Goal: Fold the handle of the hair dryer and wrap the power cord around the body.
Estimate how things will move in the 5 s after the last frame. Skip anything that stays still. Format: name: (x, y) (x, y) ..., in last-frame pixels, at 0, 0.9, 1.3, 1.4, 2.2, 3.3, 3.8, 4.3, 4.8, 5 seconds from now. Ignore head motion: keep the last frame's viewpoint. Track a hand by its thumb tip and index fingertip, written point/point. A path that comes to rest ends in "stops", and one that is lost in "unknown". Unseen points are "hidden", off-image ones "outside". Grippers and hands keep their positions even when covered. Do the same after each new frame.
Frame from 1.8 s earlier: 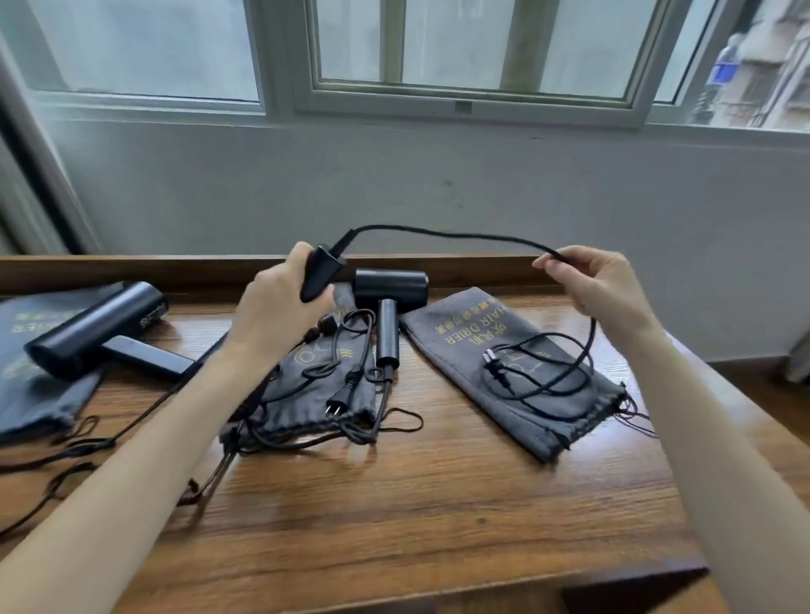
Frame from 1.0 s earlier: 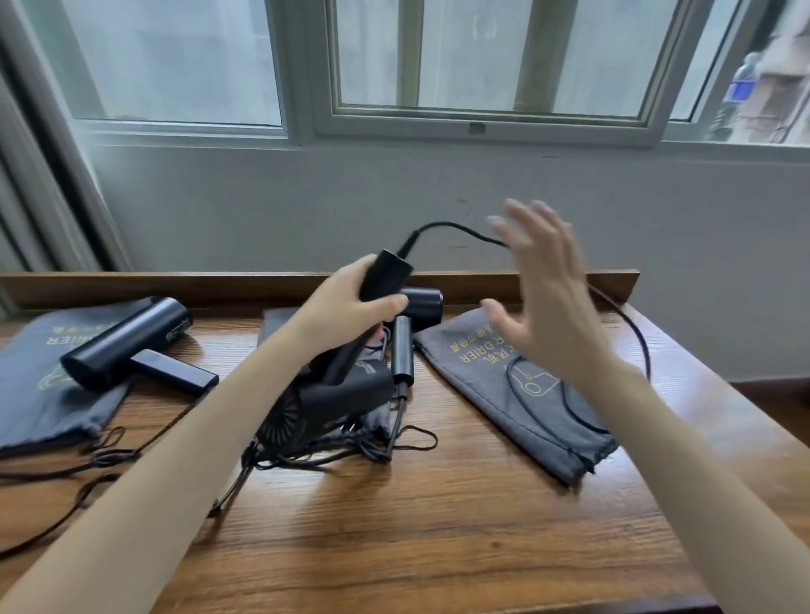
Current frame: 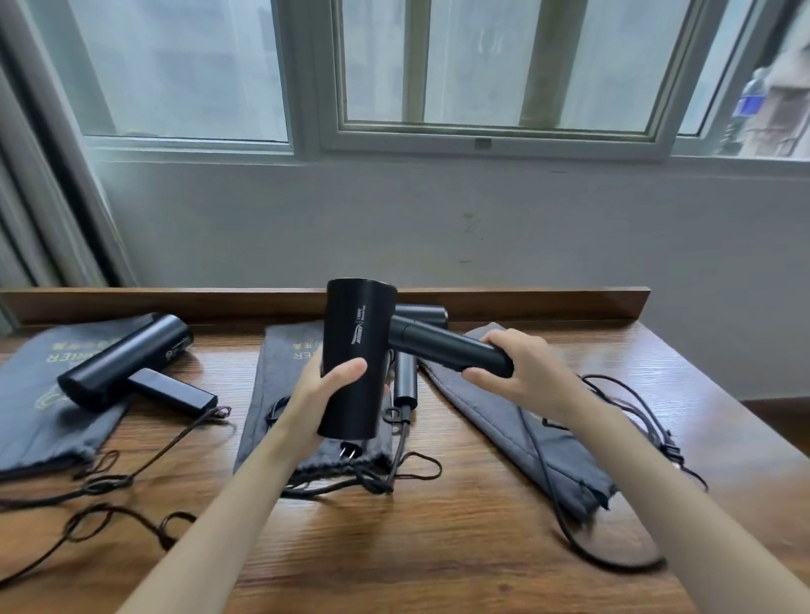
black folding hair dryer with power cord: (377, 348) (413, 347) (411, 384) (393, 371) (404, 360) (381, 356) (401, 364) (397, 362) (381, 341) (386, 355)
left hand: (371, 367)/(372, 344) (385, 362)/(387, 313) (390, 406)/(388, 339) (389, 405)/(372, 343) (400, 372)/(411, 364) (381, 377)/(375, 350) (407, 388)/(394, 357) (405, 383)/(388, 351) (383, 346)/(412, 337) (374, 363)/(408, 349)
right hand: (461, 370)/(472, 362) (445, 360)/(450, 371) (467, 371)/(455, 391) (487, 385)/(464, 381) (451, 378)/(441, 387) (541, 332)/(523, 335) (474, 352)/(454, 358) (448, 385)/(466, 398) (448, 405)/(463, 445) (447, 409)/(459, 437)

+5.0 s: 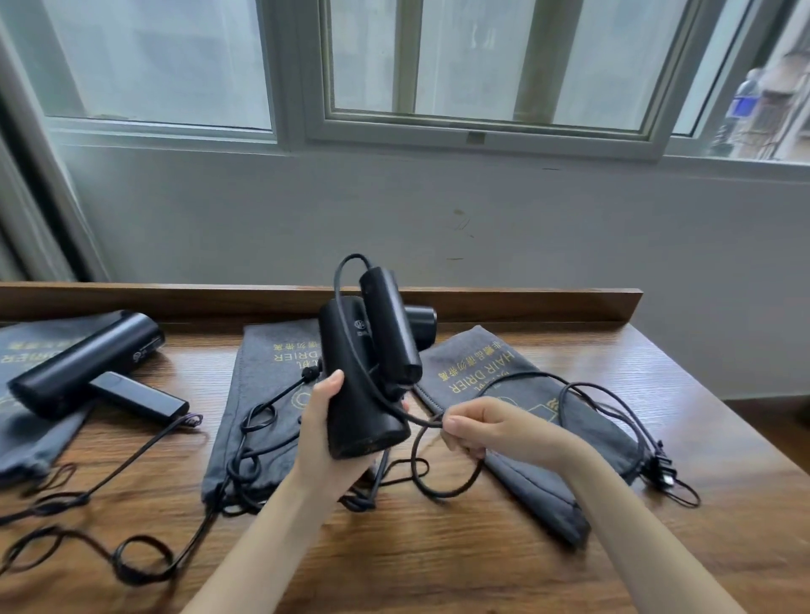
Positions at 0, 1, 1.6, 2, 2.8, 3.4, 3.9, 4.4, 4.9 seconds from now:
black folding hair dryer with power cord: (370, 365) (364, 375) (346, 356) (406, 426) (358, 380) (385, 400) (423, 453) (378, 369) (372, 369)
left hand: (356, 375)/(394, 357) (366, 375)/(370, 376) (320, 358)/(369, 351) (381, 455)/(410, 409) (355, 371)/(372, 384) (353, 422)/(400, 406) (418, 472)/(425, 414) (373, 373)/(390, 368) (346, 370)/(398, 361)
right hand: (435, 421)/(448, 453) (427, 414)/(415, 444) (464, 424)/(478, 446) (465, 372)/(464, 385) (397, 468)/(401, 489) (461, 427)/(481, 451) (517, 377)/(532, 393) (445, 447)/(454, 485) (443, 443)/(471, 481)

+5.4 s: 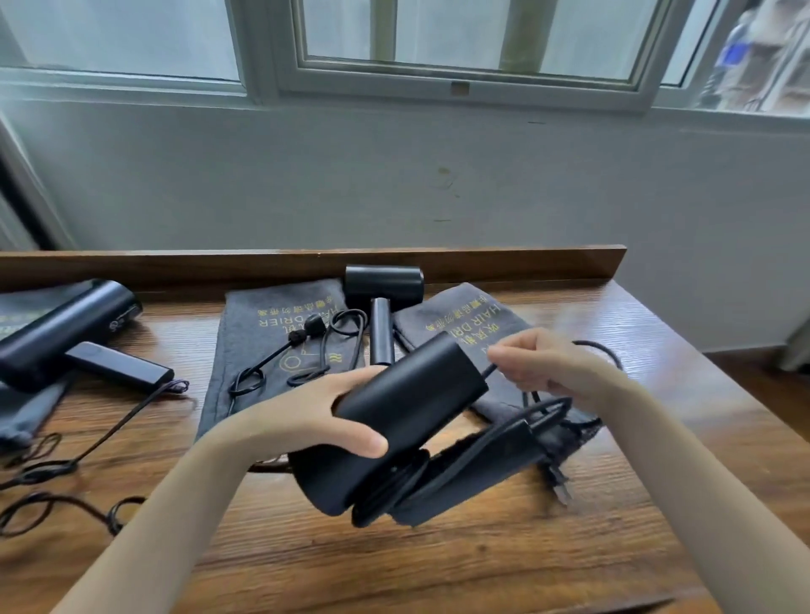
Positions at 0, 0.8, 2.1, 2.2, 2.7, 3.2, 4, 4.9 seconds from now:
black folding hair dryer with power cord: (411, 433) (378, 330) (396, 382) (393, 378) (359, 353) (318, 297) (394, 395) (356, 348)
left hand: (387, 456)/(425, 380) (369, 331)/(394, 336) (367, 399)/(407, 362) (374, 393)/(400, 347) (373, 350)/(352, 332) (287, 298)/(339, 280) (374, 406)/(400, 353) (367, 353)/(346, 331)
right hand: (478, 360)/(523, 374) (409, 384)/(423, 435) (446, 311)/(477, 334) (452, 304)/(483, 335) (422, 291)/(431, 326) (389, 383)/(408, 419) (452, 358)/(452, 357) (393, 338)/(406, 355)

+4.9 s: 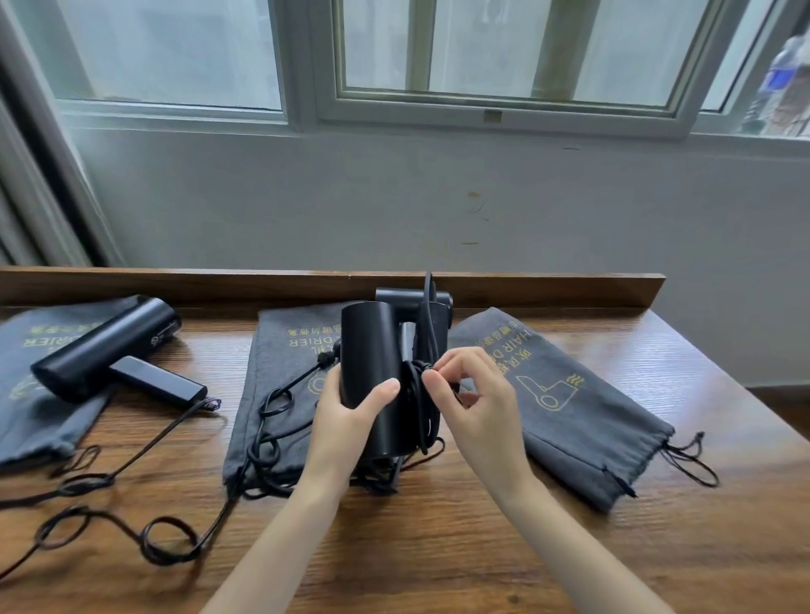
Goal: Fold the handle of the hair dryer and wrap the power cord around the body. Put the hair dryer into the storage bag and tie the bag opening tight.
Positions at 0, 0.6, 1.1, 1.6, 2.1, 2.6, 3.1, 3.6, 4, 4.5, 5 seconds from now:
black folding hair dryer with power cord: (387, 377) (399, 380) (504, 367) (629, 406) (707, 492) (701, 587) (637, 503) (556, 450) (547, 418) hidden hidden
gray drawstring storage bag with gold print: (554, 403) (554, 403) (554, 403) (603, 417) (617, 441) (633, 451) (654, 470) (606, 434) (559, 398) (561, 392) (582, 381)
left hand: (397, 382)/(376, 358) (418, 391)/(389, 362) (466, 404)/(492, 389) (628, 515)/(612, 461) (561, 433)/(554, 441) (550, 379)/(543, 387) (577, 424)/(567, 423) (557, 439)/(544, 436) (495, 449)/(505, 394) (518, 443)/(534, 385) (500, 387)/(519, 358)
right hand: (426, 370)/(438, 388) (427, 389)/(419, 372) (533, 370)/(513, 370) (669, 409)/(636, 399) (766, 495)/(698, 475) (776, 573)/(693, 542) (679, 468)/(665, 496) (570, 407)/(560, 408) (528, 435)/(549, 403) (612, 392)/(605, 392) (592, 446)/(605, 429)

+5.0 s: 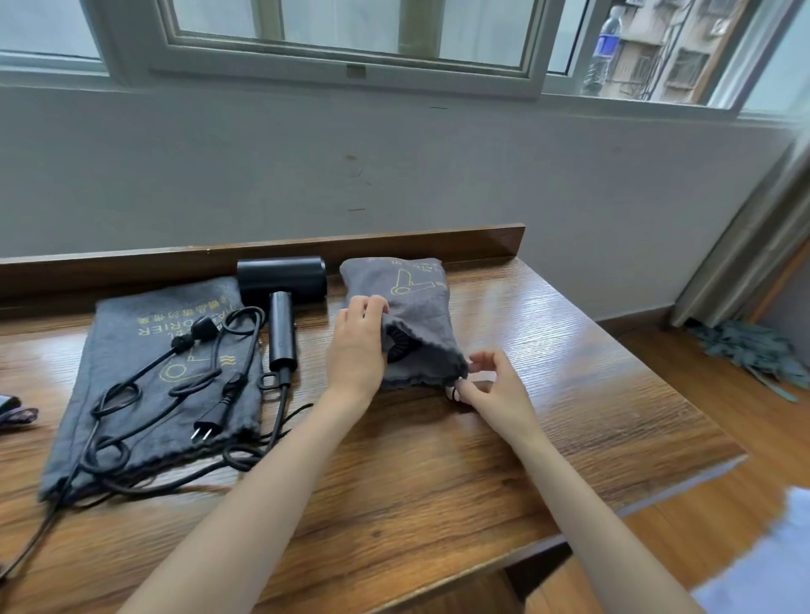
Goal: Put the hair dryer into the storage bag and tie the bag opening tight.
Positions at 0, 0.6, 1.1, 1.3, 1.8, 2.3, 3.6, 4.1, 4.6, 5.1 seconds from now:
gray drawstring storage bag with gold print: (405, 317) (398, 326) (396, 337) (397, 334) (398, 328) (395, 332) (400, 338) (398, 330) stops
left hand: (368, 342)/(383, 311) (330, 388)/(335, 394) (338, 412)/(347, 411) (348, 437)/(335, 445) (350, 375)/(348, 374) (302, 390)/(308, 401) (349, 402)/(342, 395) (327, 373)/(309, 385) (350, 374)/(352, 384) (383, 370)/(395, 393)
right hand: (454, 382)/(465, 364) (477, 394)/(476, 406) (488, 401)/(498, 375) (449, 387)/(465, 368) (472, 378)/(467, 376) (494, 376)/(487, 371) (454, 405)/(456, 405) (493, 363)/(508, 374) (487, 395)/(493, 358) (442, 360)/(443, 396)

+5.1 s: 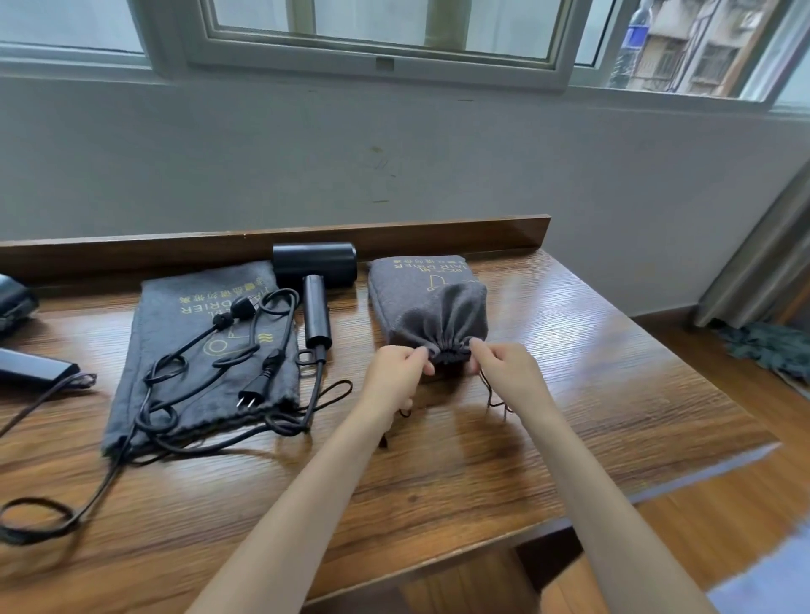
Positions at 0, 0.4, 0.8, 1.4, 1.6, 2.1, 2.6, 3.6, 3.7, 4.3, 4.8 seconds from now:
left hand: (416, 349)/(428, 370) (394, 346)/(398, 354) (445, 380)/(456, 387) (446, 378)/(441, 400) (448, 387)/(441, 392) (410, 377)/(404, 387) (424, 379)/(426, 385) (414, 376)/(432, 366) (420, 383)/(434, 373) (374, 350)/(390, 369) (440, 351)/(454, 372)
right hand: (473, 341)/(475, 374) (470, 342)/(464, 362) (446, 360)/(433, 379) (443, 366)/(419, 363) (443, 376)/(433, 390) (487, 339)/(507, 352) (457, 376)/(451, 369) (455, 362)/(433, 375) (458, 360)/(439, 371) (478, 352)/(480, 370) (459, 345)/(462, 368)

